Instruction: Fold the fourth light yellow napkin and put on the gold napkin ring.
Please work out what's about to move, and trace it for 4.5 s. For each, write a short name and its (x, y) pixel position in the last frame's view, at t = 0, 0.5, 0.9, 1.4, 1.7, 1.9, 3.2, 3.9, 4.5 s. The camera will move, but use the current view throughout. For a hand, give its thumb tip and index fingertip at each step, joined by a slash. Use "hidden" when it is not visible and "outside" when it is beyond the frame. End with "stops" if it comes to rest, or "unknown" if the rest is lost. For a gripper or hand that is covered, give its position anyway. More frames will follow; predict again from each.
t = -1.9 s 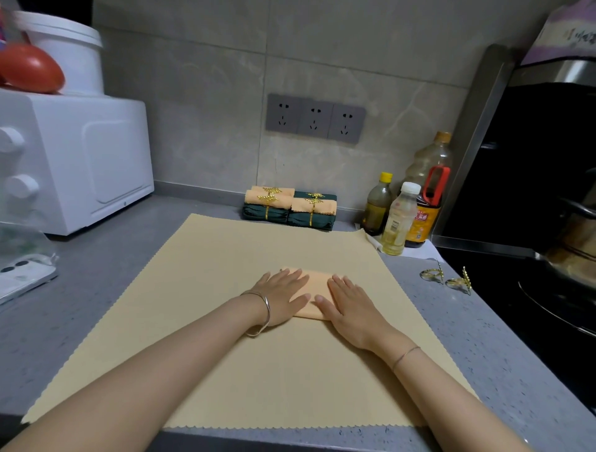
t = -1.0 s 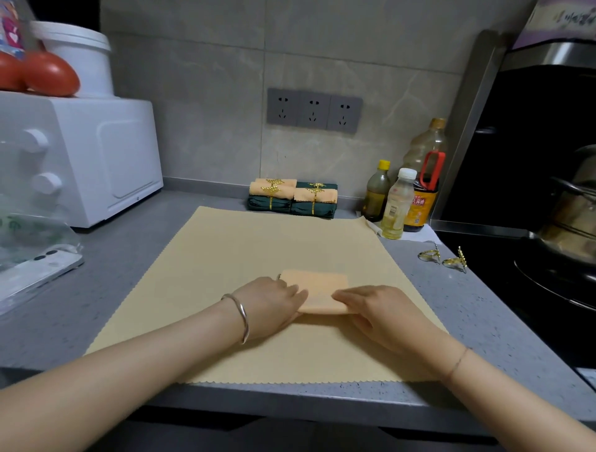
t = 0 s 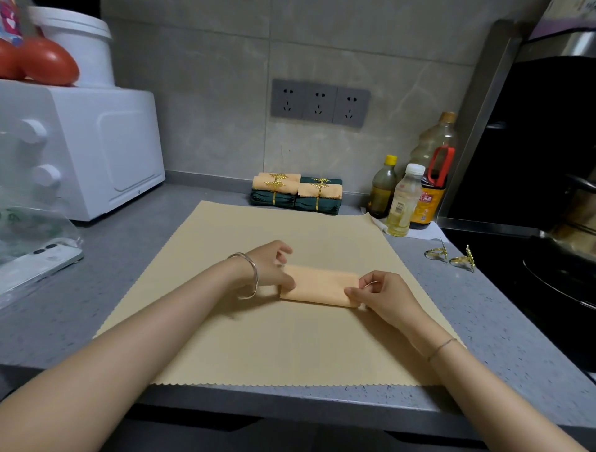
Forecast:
light yellow cloth napkin: (319, 287) (323, 288) (324, 287) (322, 288) (320, 284) (320, 282) (329, 273) (375, 261) (381, 255)
left hand: (296, 280)/(295, 258) (322, 277)/(322, 276) (325, 277)/(328, 268) (303, 296)/(294, 293) (297, 281)/(299, 282) (296, 273)/(297, 273) (330, 276)/(333, 269) (383, 264)/(381, 255) (389, 258)/(387, 248)
right hand: (345, 288)/(357, 291) (346, 284)/(349, 271) (334, 299)/(332, 282) (339, 300)/(348, 303) (345, 291)/(342, 287) (346, 281)/(345, 285) (344, 275)/(338, 270) (447, 253)/(454, 241) (451, 260)/(460, 255)

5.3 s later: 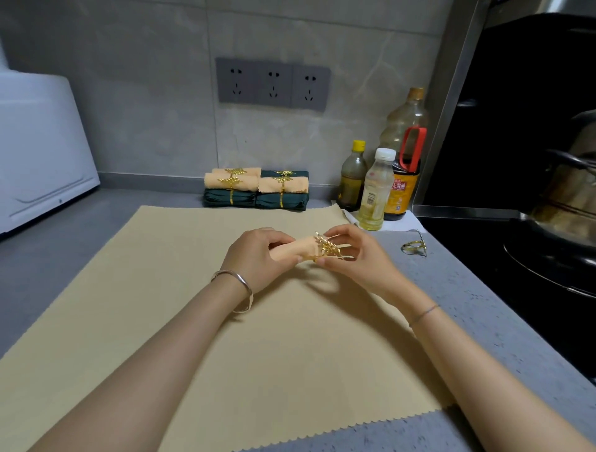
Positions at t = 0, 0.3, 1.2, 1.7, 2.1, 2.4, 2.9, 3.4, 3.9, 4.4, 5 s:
light yellow cloth napkin: (291, 251) (292, 256) (291, 277) (299, 269) (297, 273) (301, 270) (294, 262) (296, 274) (304, 265) (313, 276) (305, 269)
gold leaf napkin ring: (325, 247) (321, 251) (331, 258) (329, 241) (322, 235) (325, 228) (315, 236) (315, 262) (308, 259) (316, 275) (305, 266)
left hand: (300, 256)/(300, 246) (305, 263)/(306, 252) (314, 271)/(316, 267) (317, 261)/(323, 258) (320, 252)/(324, 227) (318, 247)/(320, 223) (312, 247)/(311, 229) (317, 272)/(316, 253) (318, 277)/(312, 255) (300, 296)/(297, 267) (294, 282)/(290, 264)
right hand: (317, 261)/(325, 238) (322, 263)/(323, 240) (335, 253)/(321, 247) (338, 240)/(324, 239) (327, 238)/(324, 237) (326, 235)/(334, 235) (326, 232)/(332, 228) (323, 267)/(323, 257) (332, 268)/(332, 257) (324, 290)/(320, 258) (325, 269)/(338, 250)

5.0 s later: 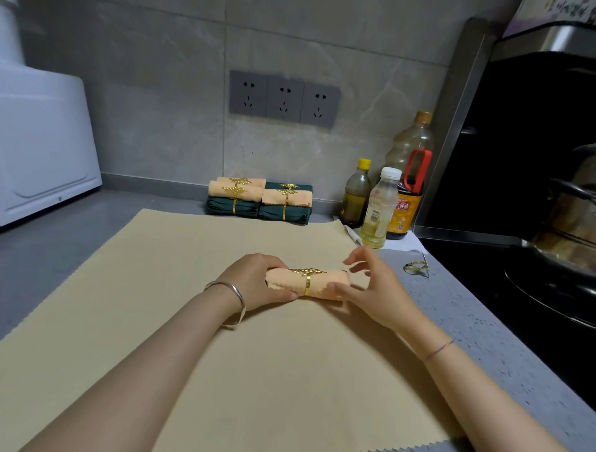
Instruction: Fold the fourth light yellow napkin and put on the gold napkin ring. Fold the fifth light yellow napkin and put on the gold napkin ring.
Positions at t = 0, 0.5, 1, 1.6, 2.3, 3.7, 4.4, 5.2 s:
light yellow cloth napkin: (307, 283) (310, 283) (309, 278) (294, 166) (296, 195) stops
light yellow cloth napkin: (237, 323) (237, 323) (237, 323) (237, 323) (237, 323) (216, 368) (237, 423) (267, 328)
gold leaf napkin ring: (308, 280) (312, 280) (314, 275) (295, 163) (298, 193) stops
left hand: (296, 295)/(292, 277) (301, 294)/(295, 276) (290, 288)/(277, 259) (270, 166)/(275, 155) (288, 229)/(270, 200) outside/(243, 399) (48, 405)/(35, 393) (205, 253)/(198, 257)
right hand: (329, 284)/(343, 265) (340, 276)/(347, 288) (335, 277)/(341, 266) (310, 178)/(306, 166) (308, 211)/(320, 193) outside/(314, 409) (433, 435)/(433, 404) (351, 272)/(353, 277)

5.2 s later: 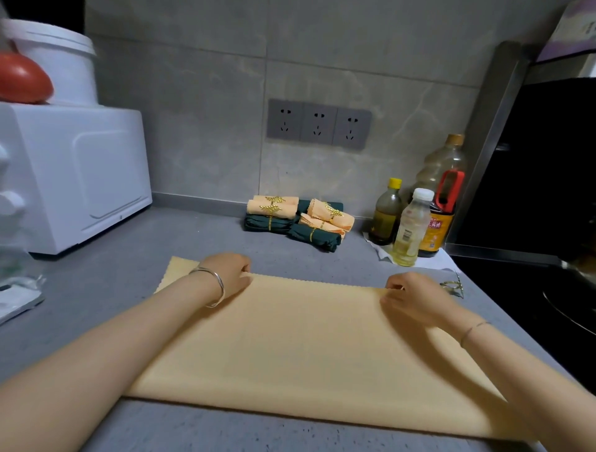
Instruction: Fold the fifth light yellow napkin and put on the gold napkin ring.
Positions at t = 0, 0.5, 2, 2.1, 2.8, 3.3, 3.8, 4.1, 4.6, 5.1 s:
light yellow cloth napkin: (307, 343) (302, 339) (301, 333) (302, 334) (302, 332) (308, 347) (306, 333) (303, 334) (300, 333) (297, 335)
left hand: (250, 270)/(244, 274) (255, 277)/(257, 256) (197, 317)/(189, 291) (207, 316)/(202, 291) (223, 358)/(244, 349) (228, 316)/(206, 321) (225, 306)/(216, 304) (282, 317)/(306, 293) (304, 322)/(305, 295) (304, 324)/(304, 297)
right hand: (387, 292)/(388, 297) (382, 289)/(378, 270) (430, 350)/(440, 325) (427, 348)/(436, 323) (404, 378)/(382, 359) (401, 325)/(409, 337) (380, 319)/(387, 322) (381, 319)/(381, 317) (309, 324)/(305, 307) (385, 326)/(389, 303)

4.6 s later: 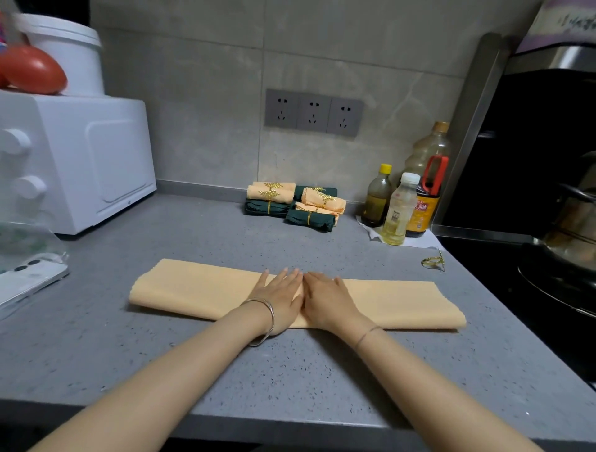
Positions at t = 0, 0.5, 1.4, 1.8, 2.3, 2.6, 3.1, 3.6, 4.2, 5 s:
light yellow cloth napkin: (298, 299) (295, 301) (294, 300) (291, 299) (295, 300) (296, 301) (301, 300) (285, 303) (277, 328) (310, 247)
left hand: (301, 290)/(302, 268) (301, 292)/(301, 270) (301, 293)/(300, 269) (301, 291)/(296, 268) (294, 292)/(288, 268) (254, 288)/(249, 267) (215, 277)/(198, 256) (260, 289)/(264, 278) (284, 284)/(296, 279) (265, 239)/(283, 276)
right hand: (305, 292)/(302, 278) (372, 293)/(377, 275) (415, 280)/(420, 287) (415, 277)/(427, 282) (310, 285)/(310, 268) (310, 286)/(311, 268) (309, 287)/(309, 269) (283, 334)/(271, 310) (312, 349)/(289, 331) (340, 228)/(325, 234)

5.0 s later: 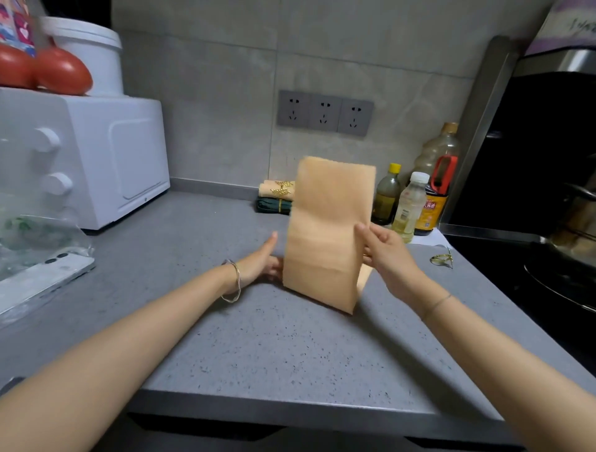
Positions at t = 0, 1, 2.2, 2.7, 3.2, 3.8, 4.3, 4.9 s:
light yellow cloth napkin: (326, 242) (342, 283) (339, 274) (339, 273) (348, 291) (345, 316) (339, 281) (335, 288)
left hand: (282, 235)/(298, 271) (319, 293)/(298, 294) (337, 290)/(334, 262) (334, 297)/(325, 270) (318, 315)/(341, 284) (308, 326)/(334, 311) (316, 295)/(299, 307) (327, 260)/(324, 264)
right hand: (356, 224)/(341, 230) (363, 294)/(372, 308) (360, 304)/(346, 273) (345, 322)/(347, 282) (388, 329)/(357, 303) (382, 352)/(360, 323) (361, 288)/(361, 296) (356, 293)/(369, 291)

